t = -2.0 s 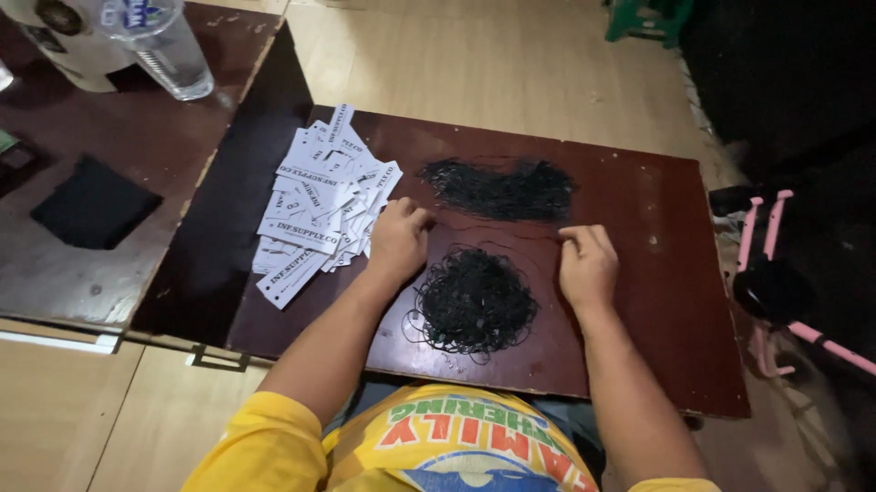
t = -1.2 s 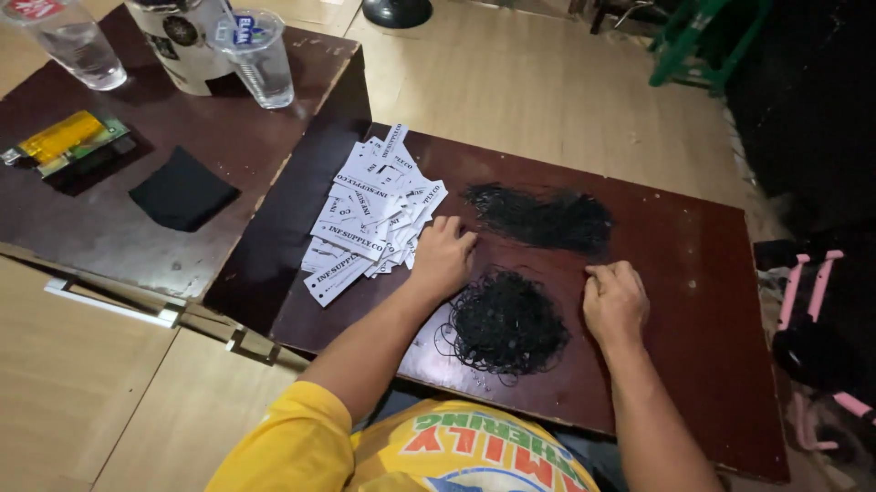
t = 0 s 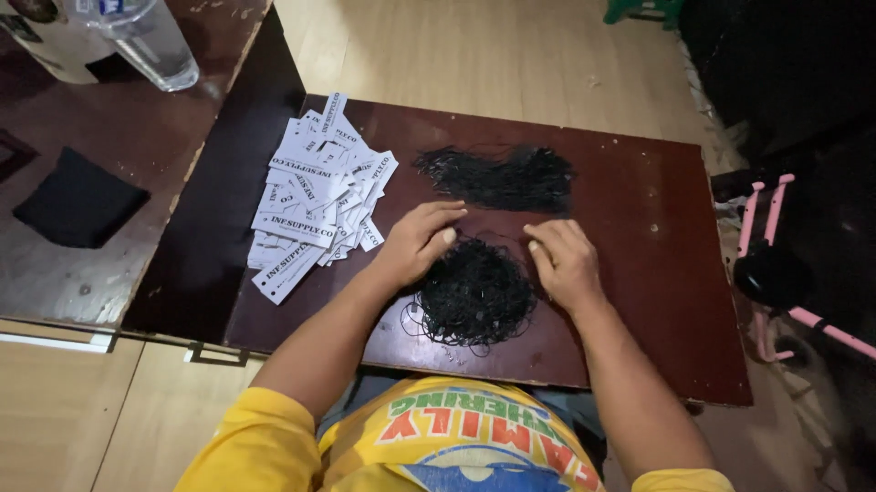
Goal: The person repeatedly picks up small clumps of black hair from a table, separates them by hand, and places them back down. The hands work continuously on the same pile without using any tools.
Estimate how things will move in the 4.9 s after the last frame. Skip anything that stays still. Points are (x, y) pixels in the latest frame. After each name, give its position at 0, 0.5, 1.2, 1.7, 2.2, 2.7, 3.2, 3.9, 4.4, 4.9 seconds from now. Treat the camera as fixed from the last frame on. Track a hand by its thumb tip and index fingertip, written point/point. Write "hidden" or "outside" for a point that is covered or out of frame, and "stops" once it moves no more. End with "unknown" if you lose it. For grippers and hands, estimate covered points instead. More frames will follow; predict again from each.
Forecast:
tangled clump of black strings: (474, 291) (476, 290) (479, 292) (468, 277) (476, 282) (467, 280) (458, 278) (467, 281) stops
left hand: (455, 234)/(465, 214) (475, 262)/(458, 258) (490, 327)/(503, 247) (474, 257)/(475, 239) (483, 332)/(502, 268) (474, 258)/(480, 245) (451, 227)/(466, 209) (480, 265)/(476, 260) (484, 260)/(487, 258) (484, 263)/(485, 257)
right hand: (531, 243)/(523, 229) (523, 250)/(519, 252) (530, 240)/(524, 230) (532, 240)/(525, 233) (526, 242)/(522, 240) (524, 251)/(520, 248) (493, 272)/(489, 268) (514, 250)/(515, 253) (501, 260)/(494, 248) (505, 256)/(510, 254)

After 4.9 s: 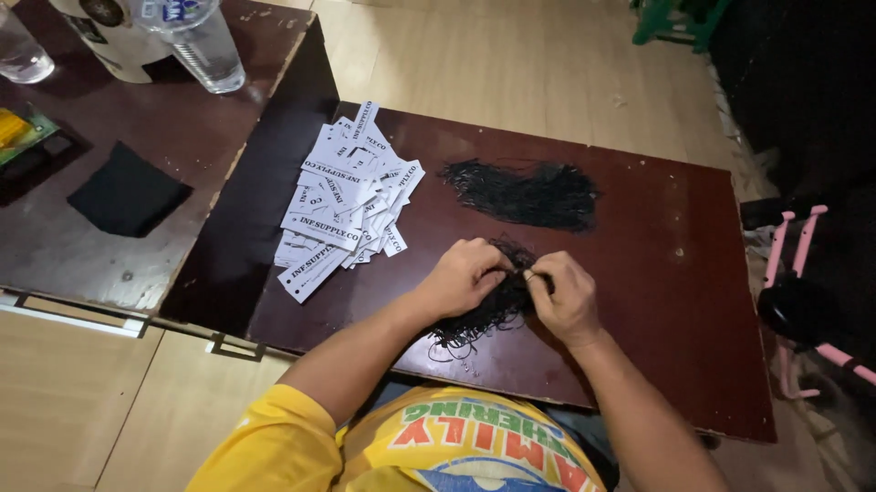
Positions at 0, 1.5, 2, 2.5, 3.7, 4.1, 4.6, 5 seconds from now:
left hand: (506, 276)/(507, 270) (499, 290)/(497, 281) (508, 282)/(497, 281) (514, 279)/(511, 275) (514, 265)/(510, 263) (504, 284)/(505, 277) (540, 286)/(538, 244) (518, 262)/(518, 262)
right hand: (527, 270)/(533, 268) (538, 280)/(541, 273) (534, 285)/(527, 264) (518, 288)/(520, 259) (533, 269)/(528, 265) (564, 254)/(563, 250) (539, 270)/(534, 260) (557, 263)/(553, 253)

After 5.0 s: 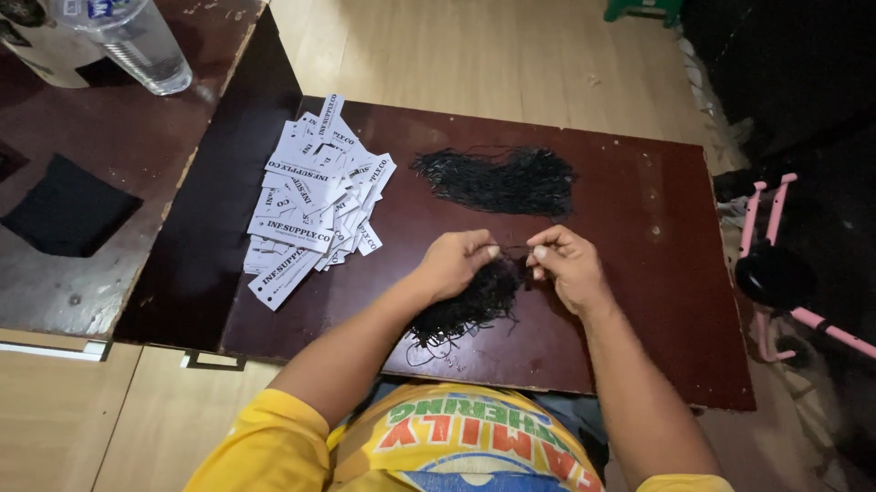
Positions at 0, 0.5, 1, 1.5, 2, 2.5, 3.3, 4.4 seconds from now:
single black string: (515, 247) (530, 245) (533, 244) (536, 243) (539, 242) (500, 216) (501, 225) (498, 215)
left hand: (495, 253)/(495, 253) (499, 266)/(497, 266) (497, 293)/(491, 274) (501, 271)/(483, 250) (524, 253)/(524, 246) (451, 214)/(437, 218) (444, 235)/(443, 228) (464, 232)/(466, 212)
right hand: (535, 250)/(531, 241) (562, 234)/(555, 226) (631, 222)/(632, 214) (620, 219)/(619, 214) (556, 233)/(555, 227) (554, 231)/(554, 223) (567, 239)/(557, 231) (542, 244)/(528, 228)

